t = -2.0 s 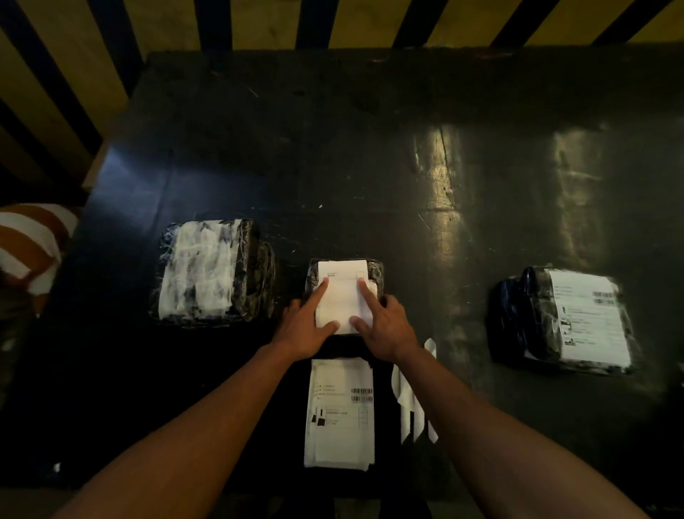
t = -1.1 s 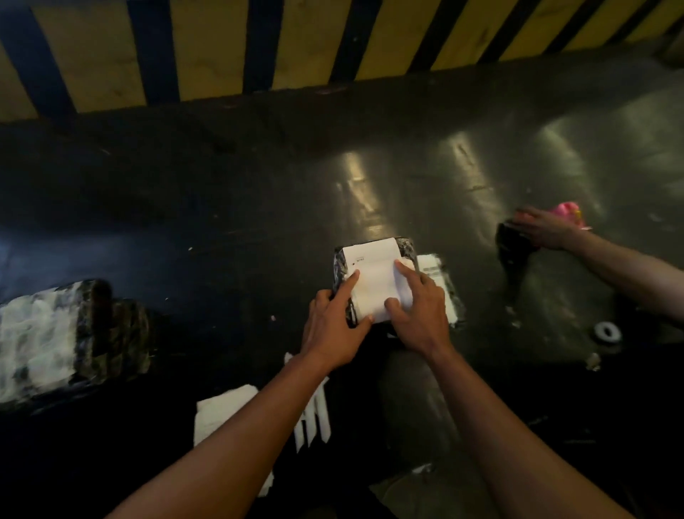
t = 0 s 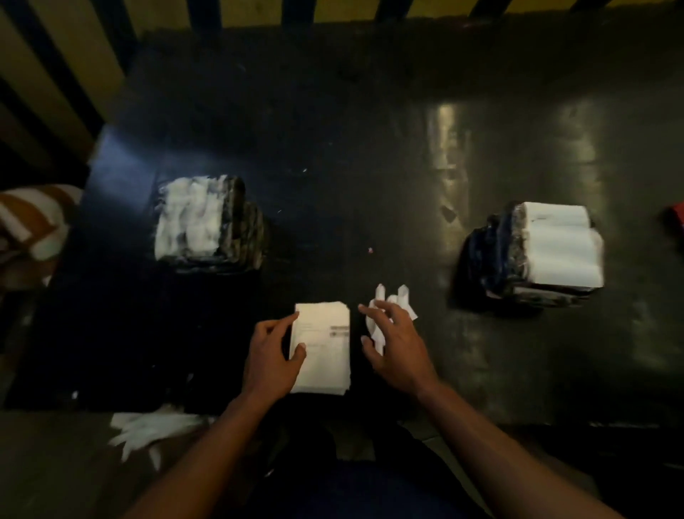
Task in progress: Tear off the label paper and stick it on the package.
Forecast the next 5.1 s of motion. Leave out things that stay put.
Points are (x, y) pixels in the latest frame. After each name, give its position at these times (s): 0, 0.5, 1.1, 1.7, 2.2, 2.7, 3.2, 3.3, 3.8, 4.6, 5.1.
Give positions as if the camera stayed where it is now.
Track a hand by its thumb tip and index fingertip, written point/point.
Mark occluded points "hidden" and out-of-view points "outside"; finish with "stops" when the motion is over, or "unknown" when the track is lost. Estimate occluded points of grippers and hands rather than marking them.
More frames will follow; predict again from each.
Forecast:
white printed shipping label: (322, 346) (318, 345) (335, 342) (317, 319) (291, 318) (272, 305) (269, 306) (268, 305) (274, 303) (305, 272) (296, 298)
left hand: (303, 345)/(295, 313) (300, 360)/(302, 325) (299, 366)/(301, 325) (312, 318)/(306, 279) (288, 291)/(290, 262) (279, 275)/(281, 245) (277, 275)/(283, 247) (278, 276)/(283, 246) (281, 279)/(286, 251) (313, 287)/(304, 261) (279, 284)/(288, 259)
right hand: (363, 339)/(363, 308) (333, 345)/(333, 331) (352, 337)/(351, 327) (346, 311)/(339, 298) (336, 269)/(329, 258) (344, 246)/(336, 230) (338, 248)/(331, 236) (337, 250)/(331, 236) (331, 265)/(330, 246) (323, 278)/(331, 269) (336, 289)/(325, 270)

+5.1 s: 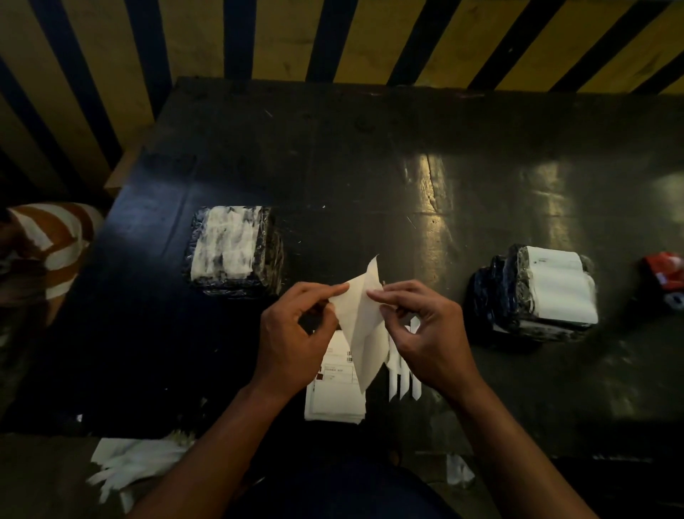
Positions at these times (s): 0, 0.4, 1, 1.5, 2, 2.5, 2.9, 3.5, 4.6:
white printed shipping label: (353, 316) (355, 311) (340, 320) (328, 324) (309, 320) (336, 335) (343, 335) (340, 332) (248, 260)
white label backing paper: (376, 316) (379, 308) (386, 325) (419, 331) (467, 316) (410, 351) (399, 352) (397, 330) (397, 330)
left hand: (329, 304)/(340, 282) (333, 300)/(339, 283) (322, 323)/(319, 293) (297, 321)/(294, 295) (295, 317)/(290, 291) (325, 328)/(324, 299) (339, 327)/(337, 291) (331, 310)/(320, 283) (223, 266)/(226, 246)
right hand: (381, 311)/(373, 293) (383, 311)/(386, 289) (403, 332)/(405, 304) (449, 343)/(451, 317) (457, 340)/(462, 314) (409, 352)/(409, 332) (394, 339)/(397, 314) (344, 323)/(355, 289) (266, 264)/(268, 241)

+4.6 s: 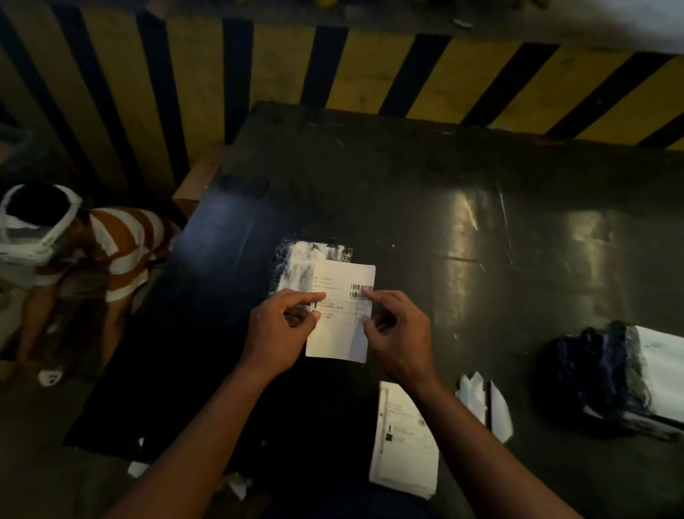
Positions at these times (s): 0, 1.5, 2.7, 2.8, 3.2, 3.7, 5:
white printed shipping label: (341, 310) (313, 278) stops
left hand: (315, 314)/(322, 294) (290, 289)/(292, 261) (300, 297)/(299, 263) (300, 296)/(299, 264) (298, 297)/(299, 264) (297, 299)/(298, 267) (304, 317)/(311, 278)
right hand: (360, 318)/(364, 293) (330, 289)/(339, 264) (333, 287)/(338, 258) (312, 292)/(314, 263) (326, 320)/(328, 290) (325, 336)/(323, 304) (318, 334)/(322, 289)

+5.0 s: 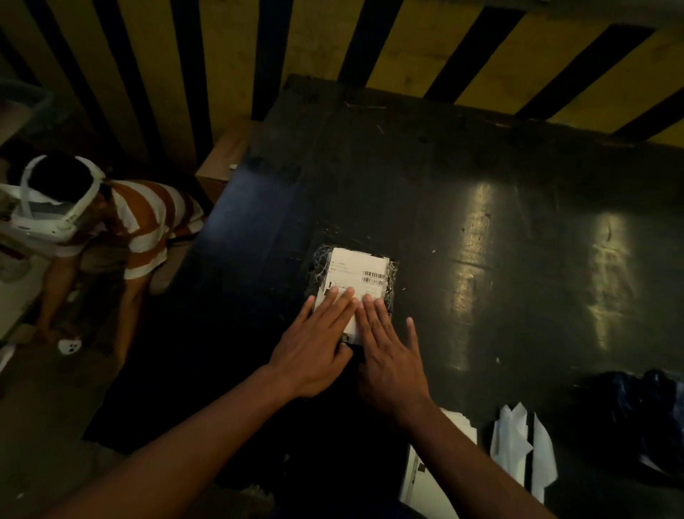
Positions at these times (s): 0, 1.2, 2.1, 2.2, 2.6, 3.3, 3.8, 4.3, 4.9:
black plastic-wrapped package: (354, 294) (354, 294) (354, 294) (354, 294) (357, 291) (542, 349) (662, 396) outside outside
white printed shipping label: (353, 293) (353, 293) (353, 293) (353, 293) (357, 289) (531, 341) (627, 385) (646, 412) (645, 436)
left hand: (346, 340)/(354, 292) (331, 300)/(338, 260) (353, 313)/(360, 267) (338, 320)/(336, 270) (341, 319)/(327, 262) (494, 372)/(483, 306) (569, 413)/(560, 351) (547, 412)/(541, 362) (422, 490)/(426, 445)
right hand: (357, 356)/(364, 304) (357, 364)/(364, 307) (350, 346)/(361, 298) (365, 326)/(378, 288) (363, 317)/(382, 275) (514, 372)/(542, 331) (601, 416)/(611, 375) (587, 425)/(604, 383) (456, 493)/(456, 460)

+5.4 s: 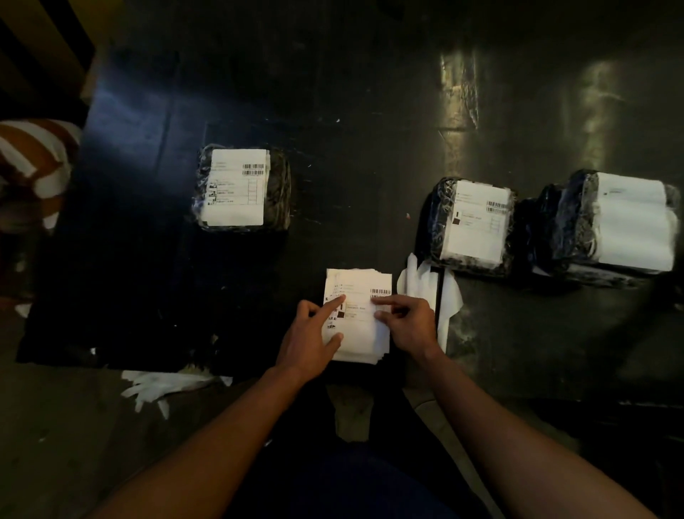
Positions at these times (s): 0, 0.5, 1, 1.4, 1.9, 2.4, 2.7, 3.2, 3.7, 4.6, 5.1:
white printed shipping label: (361, 312) (366, 313) (381, 306) (379, 285) (376, 267) (364, 253) (361, 254) (359, 254) (353, 246) (393, 238) (377, 240)
left hand: (340, 333)/(338, 294) (340, 337)/(338, 293) (334, 335)/(337, 295) (357, 291)/(346, 247) (367, 266)/(368, 222) (355, 237)/(358, 195) (354, 238)/(359, 197) (352, 239)/(359, 200) (349, 234)/(358, 199) (384, 248)/(374, 208) (354, 235)/(367, 203)
right hand: (377, 315)/(374, 301) (384, 311)/(383, 299) (405, 307)/(399, 293) (405, 286)/(399, 269) (423, 231)/(415, 214) (434, 196)/(431, 179) (433, 199)/(430, 180) (431, 210)/(430, 182) (416, 229)/(424, 193) (409, 237)/(418, 225) (398, 242)/(396, 215)

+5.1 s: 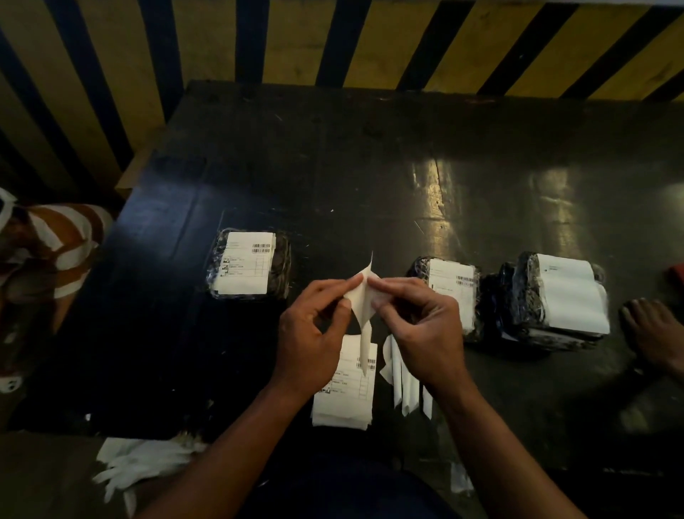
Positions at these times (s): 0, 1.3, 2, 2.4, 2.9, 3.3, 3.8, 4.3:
white printed shipping label: (361, 303) (299, 323) (351, 352) (353, 337) (347, 326) (319, 312) (260, 286) (241, 259)
white label backing paper: (375, 296) (470, 322) (411, 364) (400, 369) stops
left hand: (343, 298)/(353, 274) (281, 318)/(279, 292) (343, 342)/(345, 310) (349, 334)/(343, 295) (323, 314)/(306, 289) (296, 317)/(298, 301) (237, 288)/(238, 271) (223, 263)/(224, 245)
right hand: (377, 303)/(374, 282) (460, 337)/(468, 310) (405, 375)/(406, 356) (361, 359)/(366, 334) (363, 315)/(377, 300) (339, 305)/(336, 292) (278, 288)/(280, 271) (259, 258)/(264, 245)

